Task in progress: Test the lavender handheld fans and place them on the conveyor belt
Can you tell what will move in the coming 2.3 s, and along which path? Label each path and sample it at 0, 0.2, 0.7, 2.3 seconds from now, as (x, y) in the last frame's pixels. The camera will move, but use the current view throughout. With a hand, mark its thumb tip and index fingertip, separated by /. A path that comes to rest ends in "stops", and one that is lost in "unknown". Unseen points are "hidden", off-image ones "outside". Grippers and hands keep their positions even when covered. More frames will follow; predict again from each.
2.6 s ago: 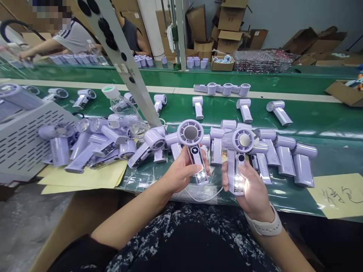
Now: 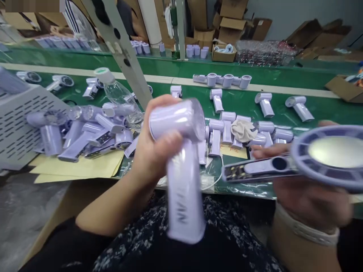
lavender handheld fan: (181, 162) (221, 159) (224, 160) (288, 103)
lavender handheld fan: (303, 161) (213, 194) (209, 182) (274, 104)
left hand: (203, 147)/(188, 112) (228, 158)/(210, 117) (234, 186)/(228, 120) unknown
right hand: (273, 167)/(279, 124) (232, 159)/(225, 134) (228, 164)/(207, 176) (274, 109)/(278, 107)

